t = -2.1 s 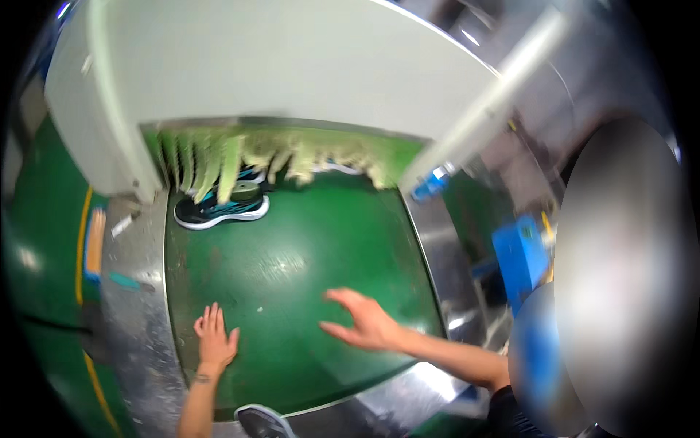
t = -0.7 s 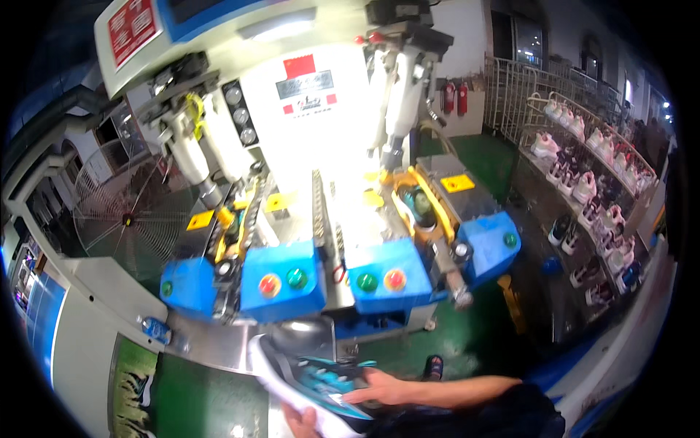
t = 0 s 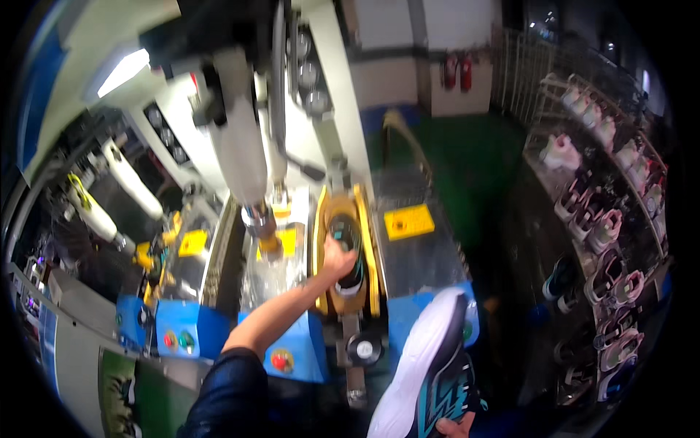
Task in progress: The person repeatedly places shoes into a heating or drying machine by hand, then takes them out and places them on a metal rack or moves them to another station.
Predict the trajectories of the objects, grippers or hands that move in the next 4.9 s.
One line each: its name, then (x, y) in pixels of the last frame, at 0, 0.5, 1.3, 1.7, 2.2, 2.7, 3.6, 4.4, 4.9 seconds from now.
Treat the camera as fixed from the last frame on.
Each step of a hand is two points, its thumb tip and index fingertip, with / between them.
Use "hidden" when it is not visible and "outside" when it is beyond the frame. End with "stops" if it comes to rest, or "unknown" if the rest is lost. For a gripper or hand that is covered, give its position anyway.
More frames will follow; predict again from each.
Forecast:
black and teal sneaker: (429, 378) (349, 307) (328, 248) (291, 276) stops
black and teal sneaker: (347, 252) (202, 371) (233, 412) (232, 419) outside (201, 433) stops
black and teal sneaker: (122, 399) (122, 399) (122, 399) (122, 399) (122, 399) (122, 399) (141, 405) (159, 428) (150, 376)
left hand: (356, 251)/(334, 233) (235, 406)/(236, 371) (244, 431)/(247, 428) (231, 435)/(234, 429) outside outside/(209, 437) outside outside/(179, 430) (174, 301)/(158, 291)
right hand: (453, 414)/(460, 392) (386, 291)/(379, 293) (336, 253)/(359, 230) (230, 342)/(219, 319) (229, 437)/(221, 430) (215, 435)/(216, 431) (148, 396)/(136, 388) outside/(169, 434) (178, 408)/(191, 386)

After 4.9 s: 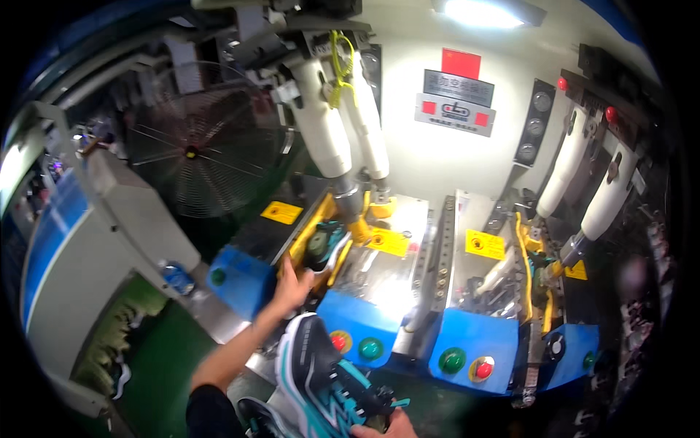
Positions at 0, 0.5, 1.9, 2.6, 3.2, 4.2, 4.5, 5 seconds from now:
black and teal sneaker: (262, 419) (262, 419) (262, 419) (262, 419) outside hidden hidden hidden
black and teal sneaker: (325, 245) (317, 249) (263, 390) outside outside hidden hidden hidden
black and teal sneaker: (328, 383) (321, 306) (309, 262) stops
left hand: (325, 275)/(300, 254) (289, 254)/(293, 247) (244, 421)/(241, 403) outside outside unknown
right hand: (361, 426)/(374, 396) (364, 357)/(380, 343) (358, 386)/(371, 348) outside outside unknown

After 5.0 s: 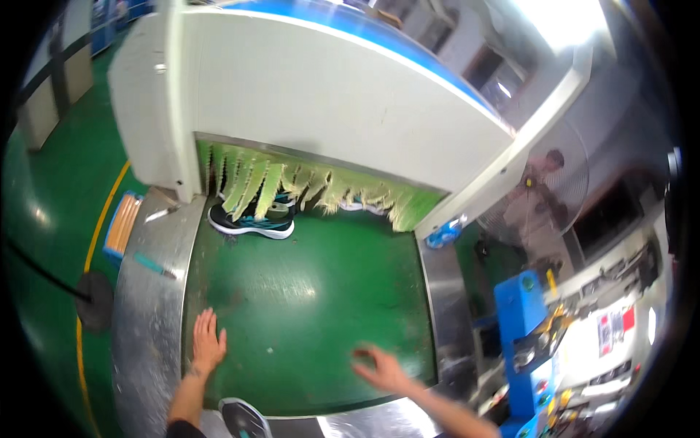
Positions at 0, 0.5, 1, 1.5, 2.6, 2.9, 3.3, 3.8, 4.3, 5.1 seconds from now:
black and teal sneaker: hidden hidden outside outside outside outside outside outside outside (425, 436)
black and teal sneaker: (252, 221) (219, 240) (458, 404) outside hidden outside (533, 437) outside outside hidden
left hand: (221, 335)/(212, 319) (189, 320)/(184, 303) (310, 407)/(313, 379) outside outside/(541, 432) outside outside outside outside (350, 389)/(336, 357)
right hand: (348, 365)/(351, 344) (240, 275)/(257, 269) outside outside unknown

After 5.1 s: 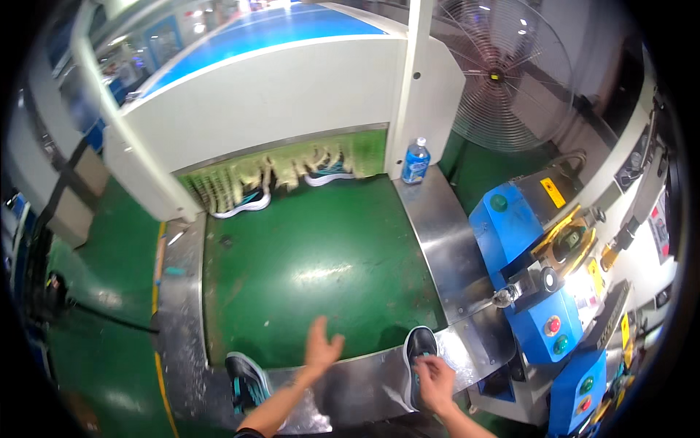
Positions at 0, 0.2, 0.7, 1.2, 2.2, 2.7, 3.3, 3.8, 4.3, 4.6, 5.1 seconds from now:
black and teal sneaker: (421, 361) (421, 361) (421, 361) (421, 361) (421, 361) (421, 361) (421, 361) (421, 361) (421, 361) (421, 361) (415, 398)
black and teal sneaker: (569, 241) (569, 241) (569, 241) (569, 241) (567, 274) (511, 262) (443, 303) (470, 359) outside outside (339, 432)
black and teal sneaker: (329, 173) (329, 173) (340, 189) (343, 382) (569, 368) (580, 289) (570, 276) (587, 280) (587, 280) (587, 280) hidden
left hand: (340, 338)/(323, 319) (266, 301)/(253, 286) (250, 316)/(244, 305) (323, 343)/(343, 361) (565, 276)/(567, 255) (489, 262)/(483, 252) (420, 318)/(421, 313) (426, 381)/(429, 368) outside outside (305, 387)/(317, 391)
right hand: (418, 366)/(419, 360) (330, 272)/(332, 253) (357, 193)/(360, 178) (390, 418)/(373, 390) (557, 416)/(557, 403) (591, 289)/(580, 293) (569, 270)/(584, 274) (534, 397)/(561, 373) outside/(461, 437) outside (417, 409)/(430, 407)

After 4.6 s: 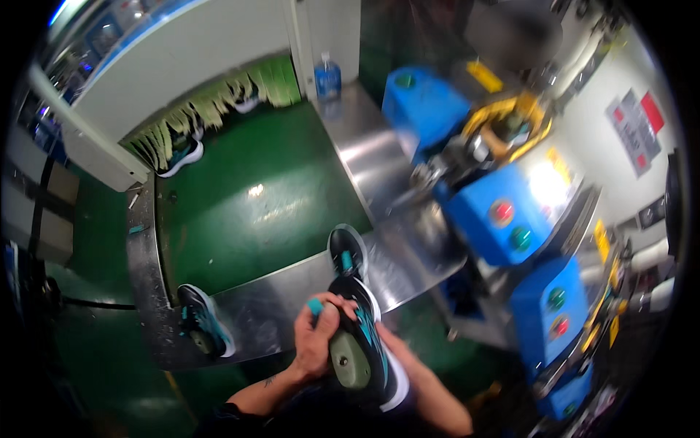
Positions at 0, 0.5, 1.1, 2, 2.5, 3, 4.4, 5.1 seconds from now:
black and teal sneaker: (348, 255) (356, 276) outside hidden hidden hidden hidden hidden
black and teal sneaker: (364, 345) (243, 283) hidden hidden hidden hidden hidden hidden
black and teal sneaker: hidden hidden hidden hidden hidden hidden (599, 314) (588, 387)
black and teal sneaker: (180, 155) (180, 155) (180, 155) (180, 155) (180, 155) (185, 172) (540, 425) (587, 368)
left hand: (333, 310)/(341, 304) (213, 246)/(227, 253) outside (328, 427)/(352, 415) (188, 234)/(180, 223) (181, 245)/(177, 234) (586, 332)/(590, 302) (555, 402)/(554, 357)
right hand: (375, 328)/(355, 336) (357, 286)/(376, 286) outside outside (252, 221)/(260, 202) (182, 171)/(192, 161) outside (592, 382)/(586, 374)

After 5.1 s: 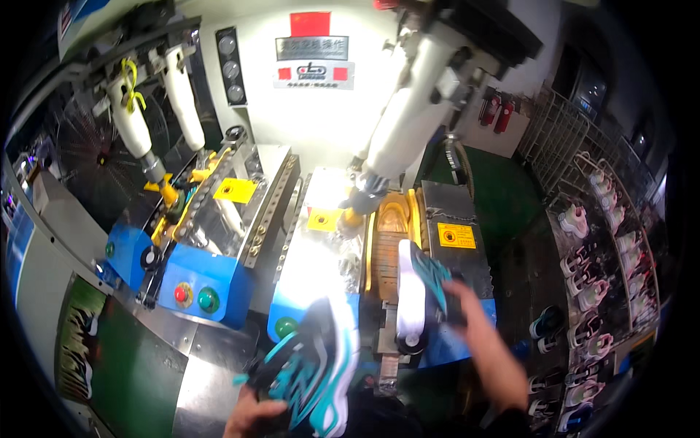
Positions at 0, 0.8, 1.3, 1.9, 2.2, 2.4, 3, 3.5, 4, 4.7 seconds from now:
black and teal sneaker: (310, 372) (248, 401) (235, 390) (171, 395) (175, 391) (175, 391) (175, 391) (175, 391) (175, 391) hidden
black and teal sneaker: (175, 208) (175, 208) (175, 208) (175, 208) (175, 208) (175, 208) (175, 208) (175, 208) (175, 208) (193, 197)
black and teal sneaker: (423, 290) (400, 238) (391, 237) (391, 237) (391, 237) (391, 237) (391, 237) (391, 237) (391, 237) hidden
black and teal sneaker: (83, 322) (83, 322) (83, 322) (83, 322) (83, 322) (83, 322) (98, 318) (109, 391) (172, 373) (199, 290)
left hand: (289, 401)/(289, 358) (228, 416)/(234, 415) (221, 405)/(224, 401) (199, 404)/(179, 402) (165, 403)/(157, 396) (131, 403)/(121, 399) (137, 422)/(130, 418) (100, 389)/(122, 389) (158, 372)/(165, 365) (182, 196)/(186, 192)
right hand: (448, 291)/(437, 289) (398, 241)/(420, 226) (262, 315)/(258, 293) unknown

